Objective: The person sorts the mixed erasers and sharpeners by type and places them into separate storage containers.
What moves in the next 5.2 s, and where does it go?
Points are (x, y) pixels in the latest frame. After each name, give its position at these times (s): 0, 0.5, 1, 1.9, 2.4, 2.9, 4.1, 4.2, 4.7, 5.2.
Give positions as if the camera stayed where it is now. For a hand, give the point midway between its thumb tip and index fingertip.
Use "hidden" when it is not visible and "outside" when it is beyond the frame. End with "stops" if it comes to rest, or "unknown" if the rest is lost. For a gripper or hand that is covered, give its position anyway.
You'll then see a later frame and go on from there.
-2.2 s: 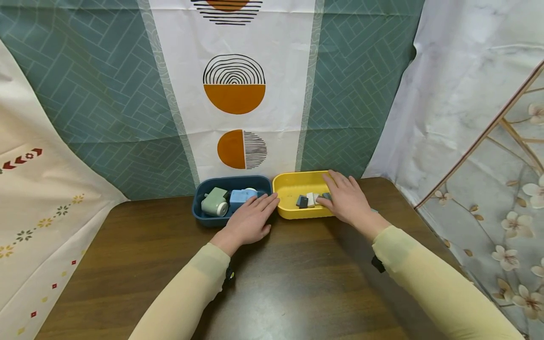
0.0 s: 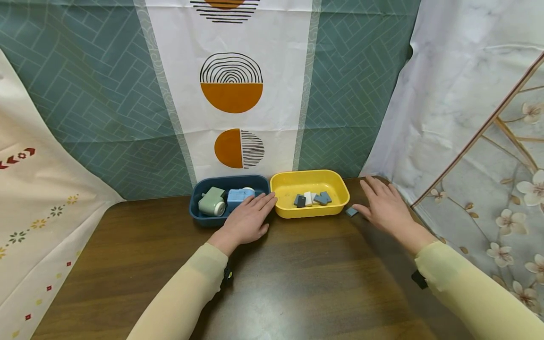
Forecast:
gray eraser: (369, 212) (369, 212) (369, 212) (369, 212) (369, 212) (369, 212) (368, 211) (369, 212) (366, 205) (362, 199)
right hand: (356, 194) (363, 198) (366, 203) (368, 209) (368, 211) (368, 214) (369, 213) (369, 212) (367, 206) (363, 200)

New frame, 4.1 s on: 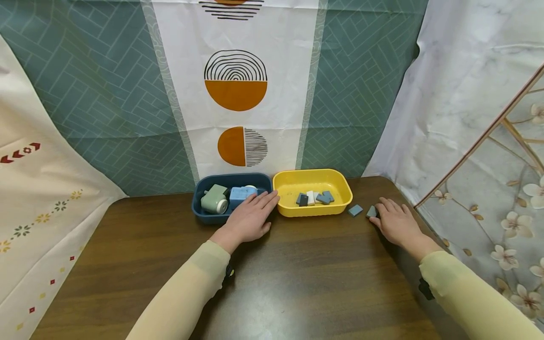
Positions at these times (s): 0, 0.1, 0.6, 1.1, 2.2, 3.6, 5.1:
gray eraser: (371, 212) (372, 212) (369, 205) (365, 199) (350, 194) (326, 189) (311, 185)
right hand: (372, 213) (372, 213) (370, 206) (366, 200) (350, 195) (326, 189) (311, 185)

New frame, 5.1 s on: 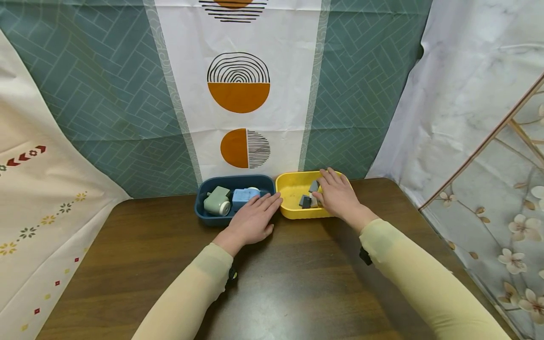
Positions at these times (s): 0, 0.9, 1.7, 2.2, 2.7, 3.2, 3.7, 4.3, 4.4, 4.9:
right hand: (314, 187) (314, 188) (327, 191) (335, 193) (345, 195) (353, 198) (357, 204) (360, 209) (359, 210) unknown

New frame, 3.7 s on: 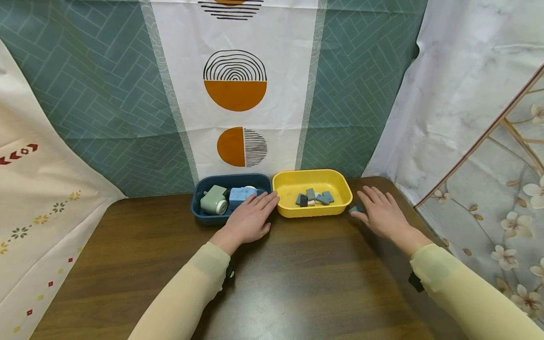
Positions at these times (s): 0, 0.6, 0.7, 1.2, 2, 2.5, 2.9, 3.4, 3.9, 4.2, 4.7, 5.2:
blue eraser: (354, 210) (354, 210) (354, 210) (354, 210) (354, 210) (355, 210) (359, 206) (360, 196) (355, 187) (348, 185) (330, 183) hidden

